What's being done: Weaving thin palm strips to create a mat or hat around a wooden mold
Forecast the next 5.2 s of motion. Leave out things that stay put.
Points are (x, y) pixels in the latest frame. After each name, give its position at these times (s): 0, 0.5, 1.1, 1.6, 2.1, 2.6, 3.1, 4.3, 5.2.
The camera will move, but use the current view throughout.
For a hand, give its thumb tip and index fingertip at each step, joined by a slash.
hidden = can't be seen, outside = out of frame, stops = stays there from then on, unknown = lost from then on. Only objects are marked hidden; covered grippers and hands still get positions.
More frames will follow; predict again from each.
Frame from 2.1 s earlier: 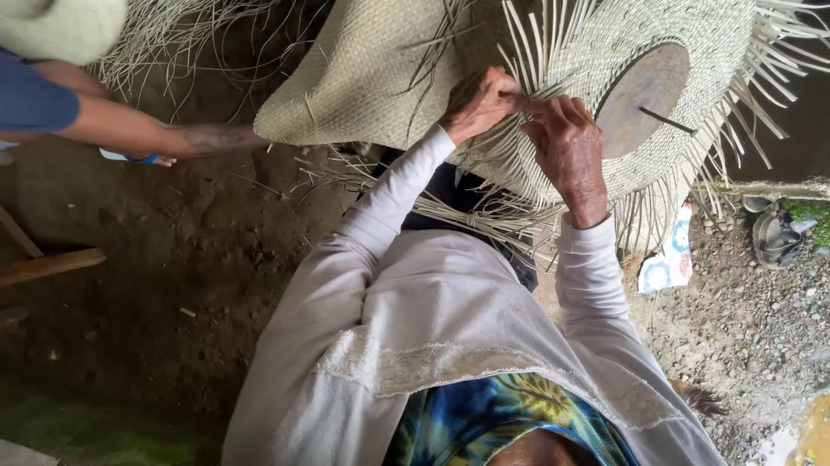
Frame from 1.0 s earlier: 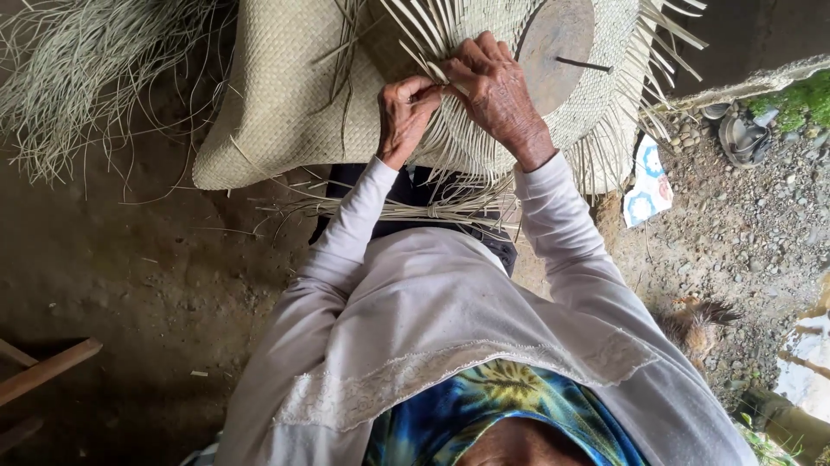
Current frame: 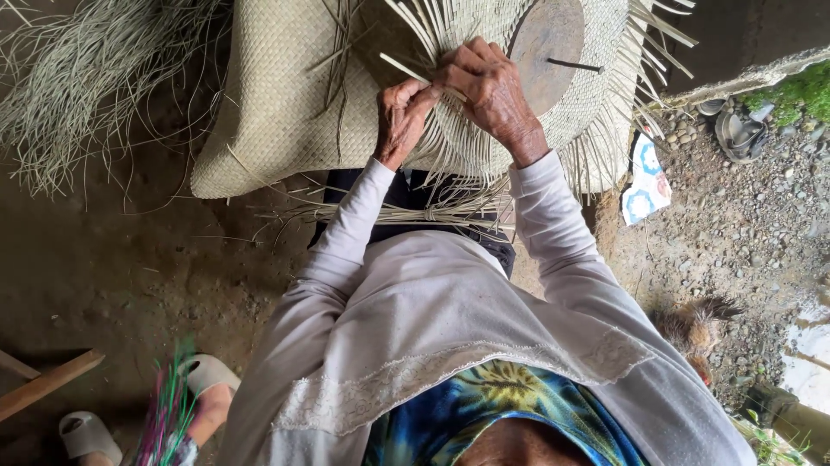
left hand: (440, 87)/(423, 110) (439, 86)/(438, 83) (443, 85)/(436, 76) (414, 86)/(419, 83) (425, 78)/(414, 99) (431, 89)/(431, 95) (439, 85)/(426, 107) (442, 82)/(432, 99) (443, 82)/(437, 93)
right hand: (437, 75)/(435, 82) (432, 59)/(441, 66) (448, 79)/(438, 71) (421, 120)/(426, 120) (432, 99)/(457, 100) (439, 101)/(451, 91) (461, 58)/(467, 60) (433, 63)/(443, 65) (448, 61)/(446, 59)

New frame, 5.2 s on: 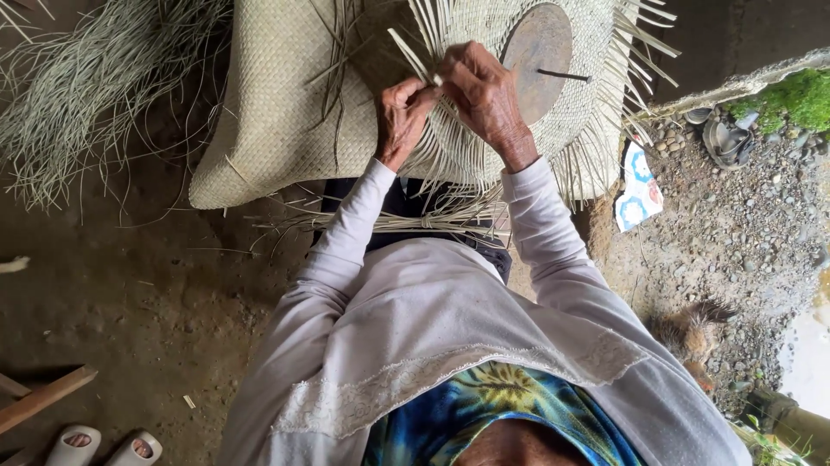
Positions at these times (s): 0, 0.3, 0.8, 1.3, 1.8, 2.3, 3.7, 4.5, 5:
left hand: (435, 92)/(429, 102) (436, 83)/(429, 102) (442, 90)/(435, 98) (437, 82)/(420, 104) (423, 86)/(413, 103) (425, 91)/(419, 105) (435, 82)/(419, 104) (436, 79)/(436, 83) (438, 77)/(435, 73)
right hand: (439, 71)/(437, 70) (445, 99)/(445, 100) (439, 83)/(436, 73) (424, 118)/(428, 110) (422, 102)/(446, 101) (450, 74)/(452, 64) (437, 82)/(438, 84) (443, 79)/(441, 66) (458, 86)/(443, 89)

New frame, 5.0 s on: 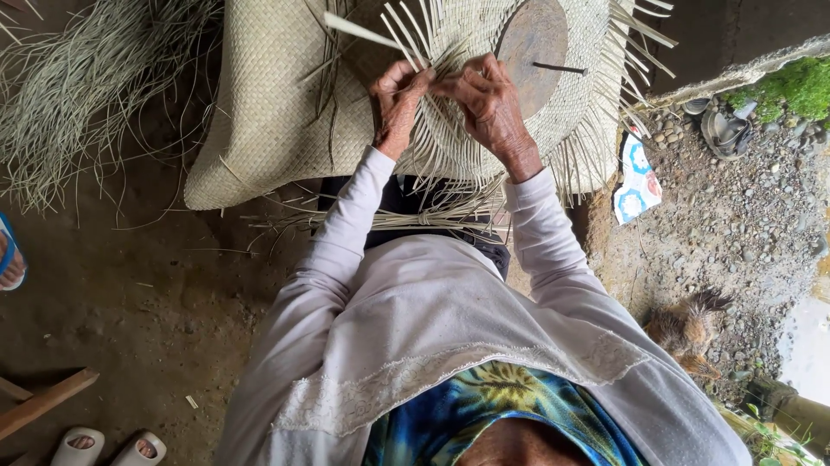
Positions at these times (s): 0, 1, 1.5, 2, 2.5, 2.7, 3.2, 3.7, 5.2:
left hand: (432, 74)/(429, 69) (408, 75)/(401, 90) (424, 83)/(421, 83) (415, 83)/(410, 96) (428, 81)/(422, 90) (431, 76)/(427, 85) (429, 74)/(418, 93) (430, 68)/(414, 88) (416, 66)/(411, 84)
right hand: (452, 83)/(437, 86) (416, 97)/(432, 94) (441, 73)/(452, 80) (421, 73)/(429, 58) (433, 57)/(430, 60) (422, 52)/(435, 53) (434, 60)/(433, 67) (446, 61)/(440, 72) (418, 81)/(436, 96)

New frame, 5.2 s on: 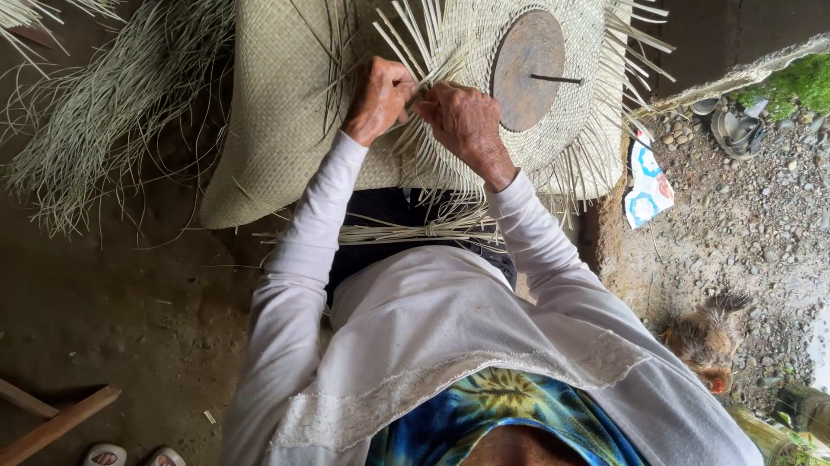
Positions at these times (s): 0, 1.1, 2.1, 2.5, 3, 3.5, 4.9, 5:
left hand: (414, 81)/(410, 99) (421, 84)/(423, 91) (431, 83)/(422, 98) (428, 78)/(421, 96) (430, 82)/(423, 70) (426, 74)/(417, 92) (418, 81)/(409, 95) (417, 81)/(410, 94)
right hand: (417, 96)/(434, 110) (425, 87)/(422, 85) (428, 57)/(429, 61) (443, 82)/(441, 90) (432, 71)/(430, 63) (411, 117)/(413, 108) (437, 66)/(452, 58) (427, 70)/(447, 66)

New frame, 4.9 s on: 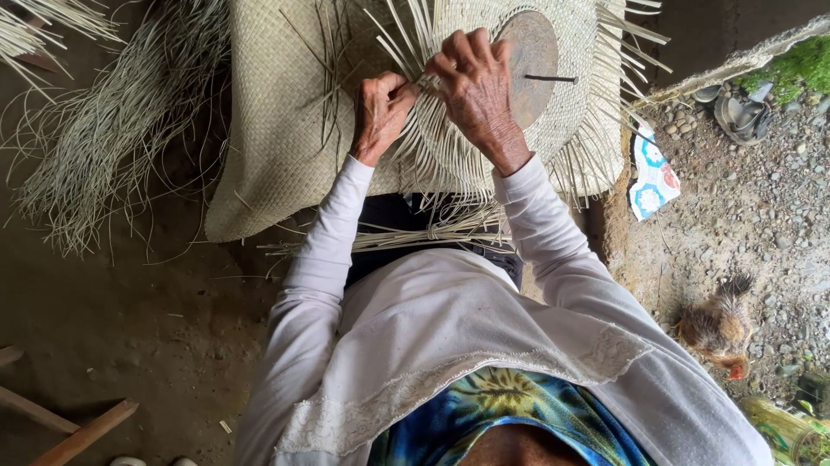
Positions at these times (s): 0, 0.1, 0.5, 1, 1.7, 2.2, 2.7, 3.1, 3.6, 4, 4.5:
left hand: (408, 91)/(400, 106) (407, 91)/(401, 104) (403, 97)/(410, 103) (423, 90)/(419, 94) (418, 79)/(399, 103) (421, 81)/(402, 104) (419, 80)/(411, 96) (423, 78)/(418, 73) (421, 80)/(420, 89) (409, 79)/(396, 96) (408, 84)/(401, 98)
right hand: (426, 75)/(439, 67) (415, 80)/(435, 75) (416, 78)/(418, 77) (420, 80)/(419, 82) (423, 81)/(423, 85) (424, 64)/(422, 56) (424, 68)/(426, 65) (432, 81)/(421, 75) (405, 110)/(405, 106) (410, 101)/(429, 109) (433, 58)/(443, 65)

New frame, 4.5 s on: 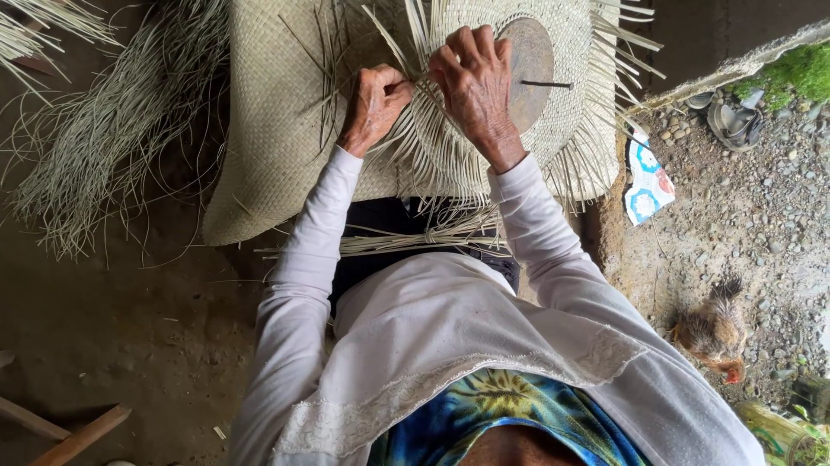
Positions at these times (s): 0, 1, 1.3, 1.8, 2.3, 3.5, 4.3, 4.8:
left hand: (408, 85)/(401, 100) (416, 85)/(404, 98) (416, 75)/(399, 96) (415, 76)/(410, 88) (427, 78)/(422, 71) (413, 77)/(409, 81) (408, 75)/(392, 90) (410, 69)/(409, 82)
right hand: (433, 60)/(444, 67) (417, 50)/(421, 52) (420, 77)/(425, 77) (425, 57)/(428, 53) (436, 77)/(426, 74) (410, 84)/(430, 98) (412, 67)/(421, 61) (418, 77)/(413, 78)

